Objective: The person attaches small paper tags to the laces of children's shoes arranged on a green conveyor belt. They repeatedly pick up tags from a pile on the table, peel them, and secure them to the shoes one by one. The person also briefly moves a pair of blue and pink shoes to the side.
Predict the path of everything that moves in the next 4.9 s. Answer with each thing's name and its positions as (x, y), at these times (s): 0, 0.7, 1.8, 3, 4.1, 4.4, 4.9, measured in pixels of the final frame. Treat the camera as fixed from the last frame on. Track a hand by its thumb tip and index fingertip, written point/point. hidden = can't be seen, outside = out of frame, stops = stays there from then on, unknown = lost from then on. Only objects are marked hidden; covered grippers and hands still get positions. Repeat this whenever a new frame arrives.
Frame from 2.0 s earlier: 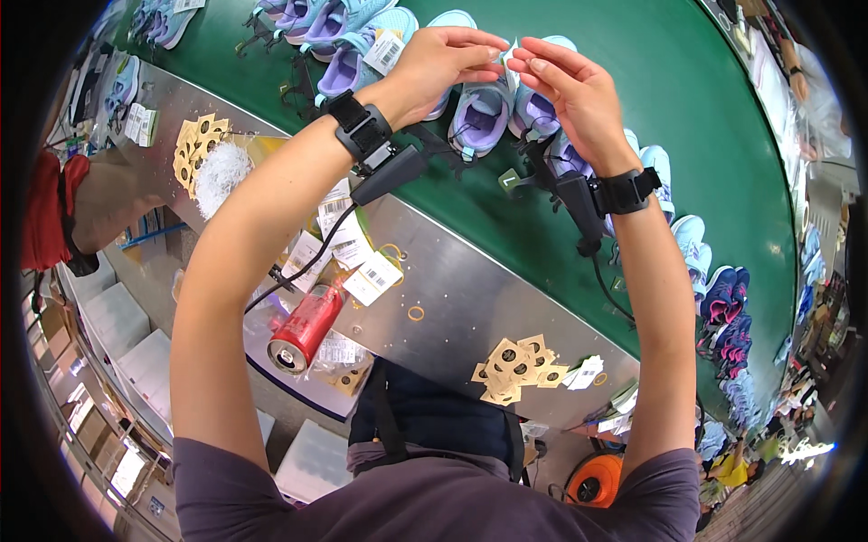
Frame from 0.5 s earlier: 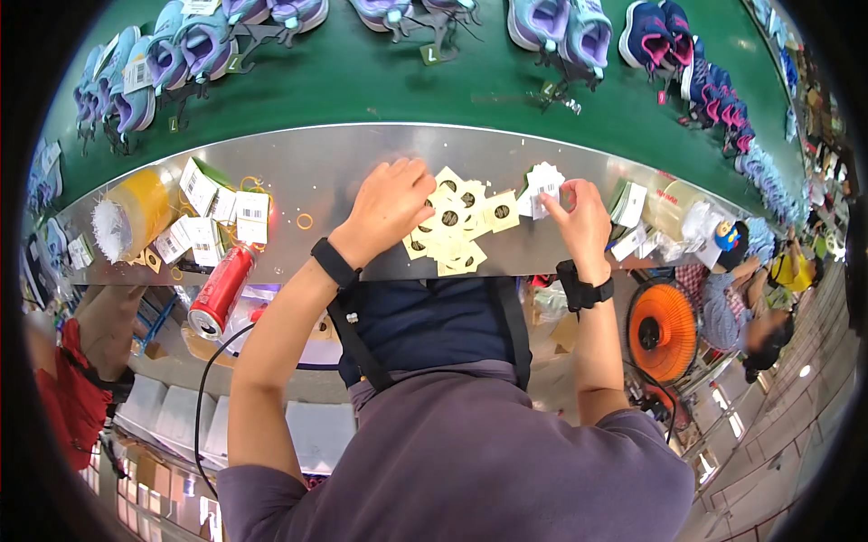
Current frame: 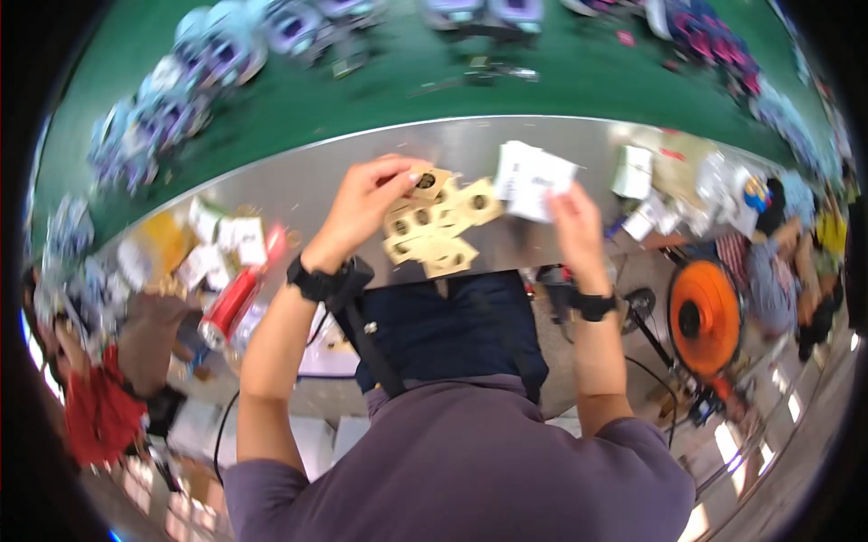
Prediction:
white barcode tag: (541, 184) (675, 188) (512, 33) hidden (177, 17) (153, 59) (146, 67)
tan tag with black round logo: (426, 182) hidden (504, 39) hidden hidden hidden (149, 77)
left hand: (418, 175)/(429, 170) (661, 171)/(688, 172) (494, 69)/(481, 38) (192, 53)/(204, 45) (175, 57)/(177, 52) (159, 64)/(158, 57) (139, 66)/(147, 55)
right hand: (544, 192)/(537, 175) (697, 201)/(701, 193) (531, 45)/(529, 36) (220, 15)/(213, 17) (179, 48)/(183, 43) (158, 44)/(150, 39) (146, 46)/(151, 43)

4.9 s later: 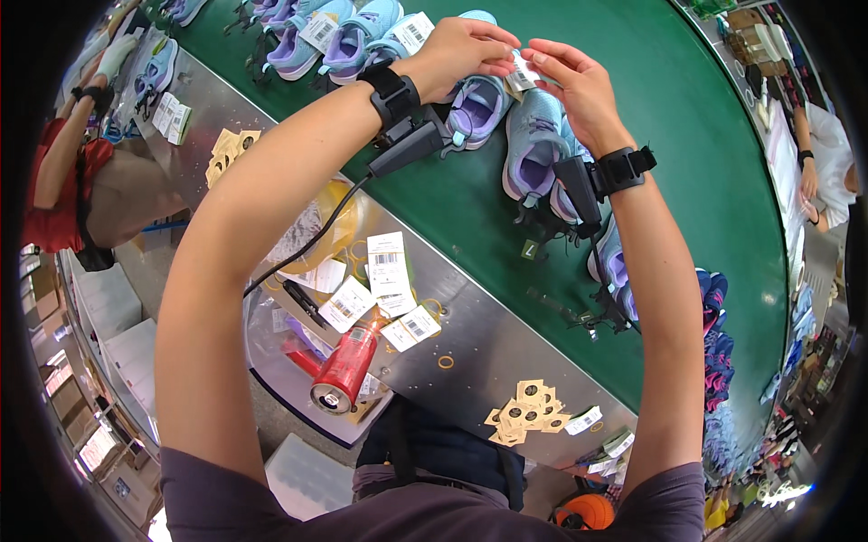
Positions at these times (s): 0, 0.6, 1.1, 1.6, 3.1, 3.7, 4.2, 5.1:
white barcode tag: (522, 72) (504, 74) (500, 66) (473, 39) stops
white barcode tag: (583, 420) (583, 420) (583, 420) (583, 420) (586, 414) (589, 418) (602, 445) (635, 499)
tan tag with black round logo: (514, 87) hidden hidden (478, 59) hidden hidden hidden hidden
tan tag with black round logo: hidden hidden hidden hidden (522, 372) (510, 348) (598, 436) hidden
left hand: (512, 48)/(513, 43) (505, 52)/(506, 33) (496, 45)/(495, 39) (533, 145)/(534, 118) (518, 380)/(514, 368) (514, 352)/(514, 339) (603, 437)/(606, 427) (634, 489)/(637, 489)
right hand: (540, 52)/(532, 45) (519, 43)/(526, 37) (512, 38)/(528, 36) (637, 196)/(639, 182) (581, 416)/(586, 420) (588, 419)/(584, 415) (597, 446)/(598, 445) (668, 510)/(672, 504)

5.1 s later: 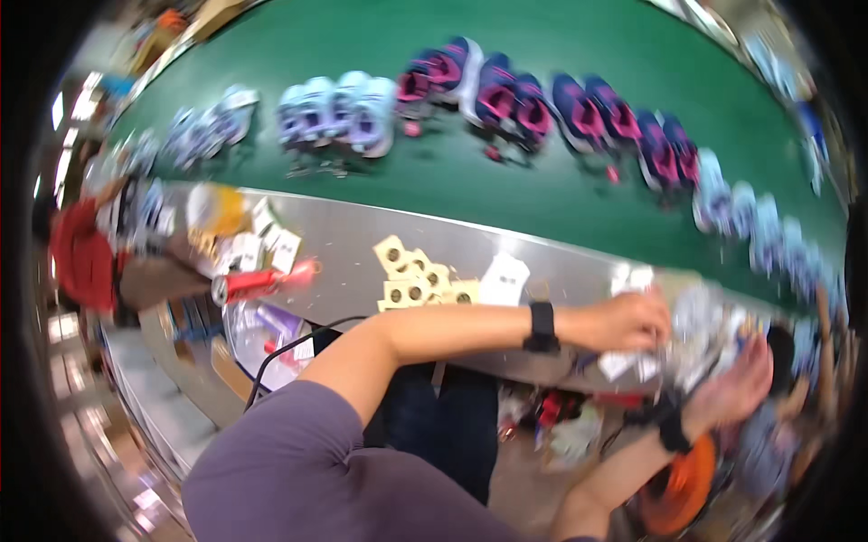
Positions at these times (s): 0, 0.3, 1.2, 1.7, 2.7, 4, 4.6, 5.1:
white barcode tag: (586, 329) (629, 349) (374, 164) (349, 156) (359, 133) hidden (285, 99) (277, 98)
left hand: (650, 347)/(654, 344) (635, 329)/(635, 324) (362, 166)/(366, 152) (339, 156)/(347, 140) (345, 156)/(341, 134) (278, 108)/(283, 103) (267, 102)/(271, 100) (256, 97)/(264, 93)
right hand: (761, 359)/(763, 345) (659, 308)/(687, 270) (404, 120)/(385, 97) (363, 147)/(350, 113) (372, 133)/(362, 111) (296, 94)/(294, 95) (272, 86)/(276, 85) (260, 91)/(264, 88)

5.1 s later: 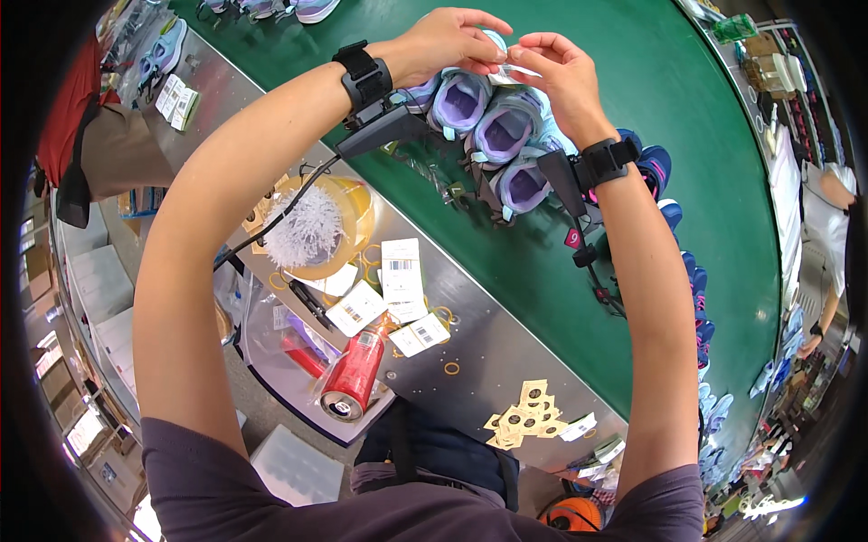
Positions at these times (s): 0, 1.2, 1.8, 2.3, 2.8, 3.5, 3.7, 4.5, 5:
white barcode tag: (515, 72) hidden outside stops
white barcode tag: (578, 427) (578, 427) (572, 411) (557, 401) (528, 401) (608, 478) (618, 484) (633, 477) (645, 471)
tan tag with black round logo: hidden hidden (557, 434) (560, 434) (566, 427) (614, 490) (620, 489) (647, 482) (664, 476)
left hand: (503, 49)/(507, 46) (591, 49)/(580, 33) (556, 403)/(551, 397) (565, 411)/(566, 398) (542, 404)/(541, 396) (611, 478)/(617, 478) (619, 484)/(624, 485) (630, 479)/(634, 481) (654, 469)/(660, 459)
right hand: (517, 47)/(517, 42) (683, 75)/(667, 64) (572, 423)/(576, 429) (560, 430)/(567, 427) (555, 440)/(558, 438) (649, 483)/(653, 482) (649, 479)/(655, 477) (663, 500)/(666, 495) (655, 498)/(671, 488)

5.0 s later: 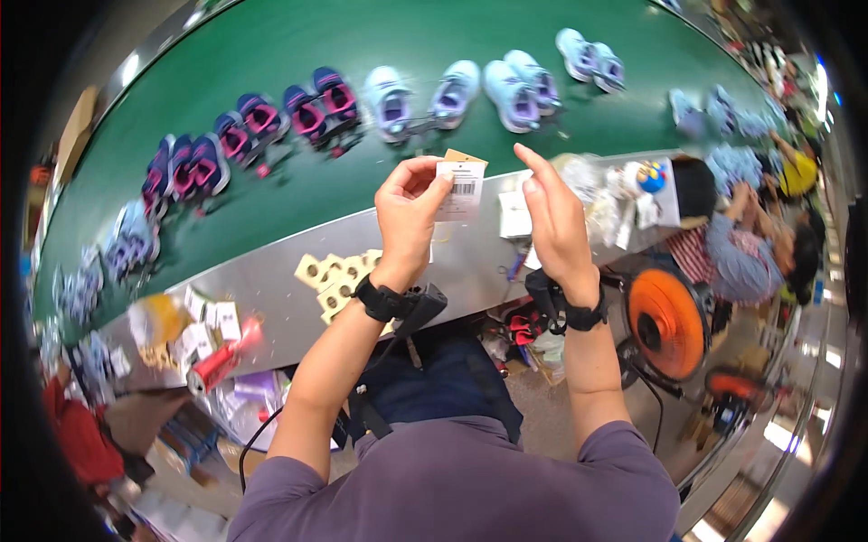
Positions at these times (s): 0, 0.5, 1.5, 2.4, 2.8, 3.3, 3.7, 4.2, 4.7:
white barcode tag: (458, 190) (339, 215) (124, 233) (121, 208) (124, 220) (127, 233) (116, 243) stops
tan tag with black round logo: (464, 159) (330, 193) hidden hidden hidden hidden hidden hidden (109, 251)
left hand: (446, 175)/(440, 160) (340, 208)/(331, 195) (153, 245)/(145, 236) (135, 238)/(136, 235) (126, 237)/(127, 235) (121, 241)/(124, 238) (109, 248)/(112, 242) stops
right hand: (519, 183)/(520, 147) (360, 196)/(359, 191) (166, 212)/(169, 208) (121, 198)/(115, 200) (128, 223)/(130, 224) (117, 225)/(120, 225) (108, 235)/(110, 236) (105, 239)/(107, 237) (113, 240)/(112, 235)

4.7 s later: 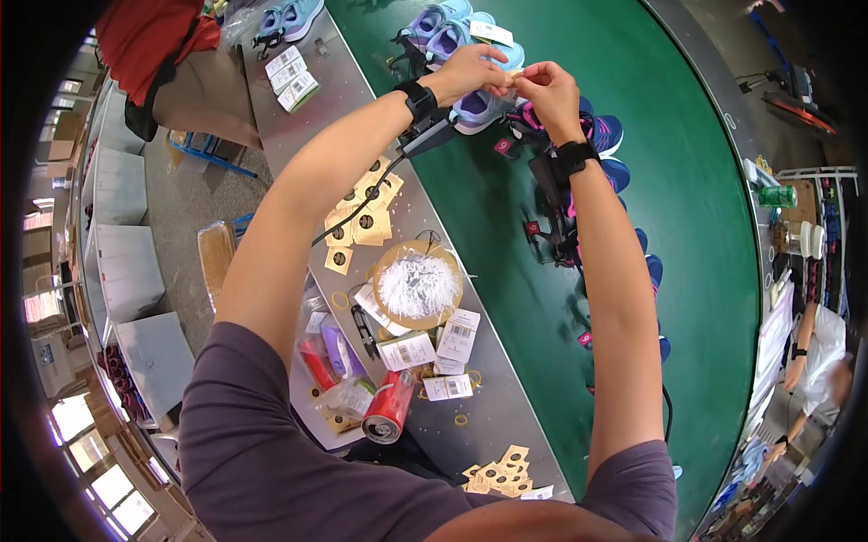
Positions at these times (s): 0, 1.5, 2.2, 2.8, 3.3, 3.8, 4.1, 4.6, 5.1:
white barcode tag: (507, 89) (518, 21) (518, 21) (518, 21) (518, 21) (518, 21) (518, 21) (518, 21) hidden
left hand: (508, 79)/(508, 64) (327, 223)/(361, 145) outside outside unknown

